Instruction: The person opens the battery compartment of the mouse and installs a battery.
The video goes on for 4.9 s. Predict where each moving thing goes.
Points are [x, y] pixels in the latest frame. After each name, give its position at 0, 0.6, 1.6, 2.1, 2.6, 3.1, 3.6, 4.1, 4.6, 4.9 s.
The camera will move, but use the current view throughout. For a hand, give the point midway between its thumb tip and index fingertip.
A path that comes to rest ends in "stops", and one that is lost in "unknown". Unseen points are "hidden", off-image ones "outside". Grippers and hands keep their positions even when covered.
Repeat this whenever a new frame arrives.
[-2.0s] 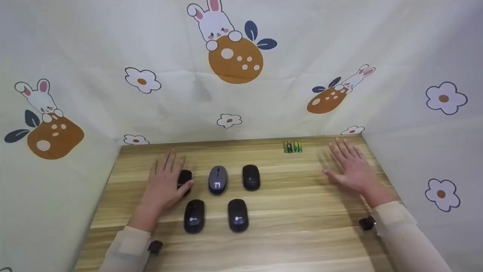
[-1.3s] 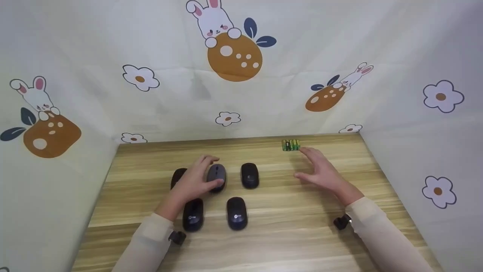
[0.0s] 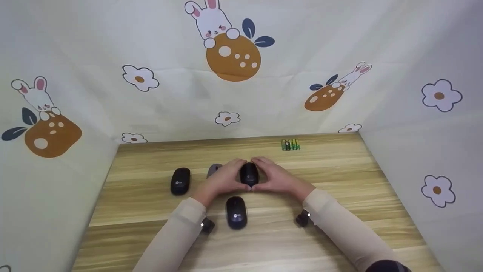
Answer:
black wireless mouse: [249, 175] [250, 175] [254, 177] [254, 180] [255, 181] [256, 182] [257, 181] [256, 187] stops
left hand: [245, 176] [247, 176] [250, 179] stops
right hand: [249, 175] [248, 176] [252, 179] [253, 183] [253, 185] [255, 185] stops

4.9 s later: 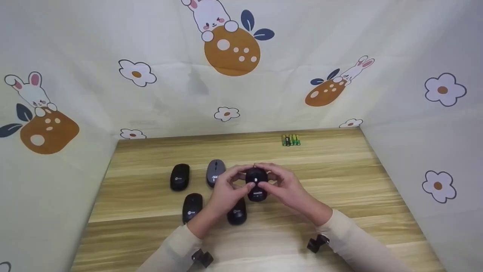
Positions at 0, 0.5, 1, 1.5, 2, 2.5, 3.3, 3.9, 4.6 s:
black battery cover: [257, 173] [257, 173] [258, 171] [262, 166] [266, 161] [271, 159] [286, 156] [299, 153] [302, 153]
right hand: [254, 177] [254, 177] [256, 175] [258, 169] [263, 165] [268, 162] [282, 159] [294, 156] [298, 157]

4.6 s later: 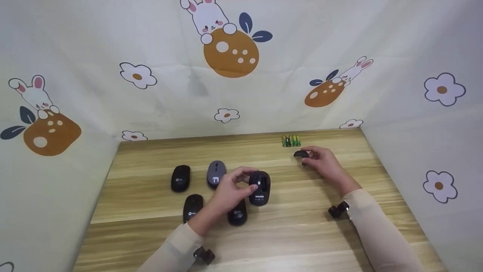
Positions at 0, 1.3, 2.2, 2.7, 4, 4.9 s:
black wireless mouse: [260, 188] [260, 188] [261, 187] [261, 187] [266, 178] [279, 165]
left hand: [254, 181] [255, 181] [255, 180] [255, 180] [258, 174] [274, 167]
right hand: [299, 158] [296, 158] [291, 159] [273, 174] [266, 180] [279, 166]

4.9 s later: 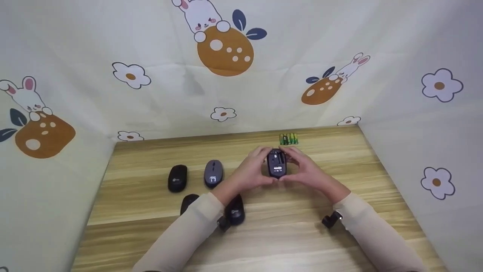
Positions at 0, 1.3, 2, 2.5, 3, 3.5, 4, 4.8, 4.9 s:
left hand: [272, 166] [282, 163] [282, 163] [282, 163] [281, 162] [274, 161] [266, 167] [249, 184] [247, 187]
right hand: [276, 164] [283, 161] [282, 162] [281, 162] [282, 162] [283, 161] [279, 169] [261, 187] [258, 190]

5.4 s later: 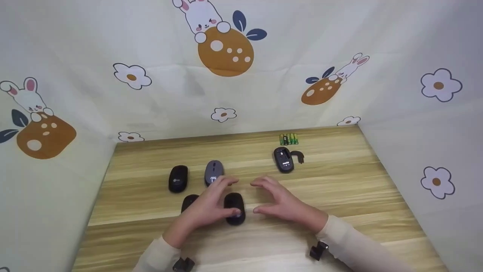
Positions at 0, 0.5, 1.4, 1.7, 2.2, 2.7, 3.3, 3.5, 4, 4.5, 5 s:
black wireless mouse with white logo: [235, 209] [235, 209] [232, 209] [232, 209] [232, 209] [232, 208] [233, 208] [233, 207] [235, 201] [237, 192] [239, 195]
left hand: [236, 197] [229, 205] [231, 211] [231, 210] [231, 211] [231, 211] [233, 211] [233, 210] [235, 202] [236, 195] [237, 192]
right hand: [249, 200] [241, 205] [233, 211] [233, 211] [233, 211] [232, 212] [233, 212] [233, 211] [235, 204] [239, 200] [240, 195]

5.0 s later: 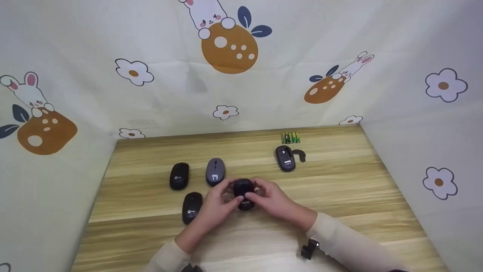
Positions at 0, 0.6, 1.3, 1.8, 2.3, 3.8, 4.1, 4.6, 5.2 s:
black battery cover: [244, 184] [246, 180] [249, 176] [255, 169] [278, 157] [314, 151] stops
right hand: [241, 193] [242, 185] [246, 180] [252, 173] [276, 160] [311, 153] [311, 153] [312, 150] [301, 139]

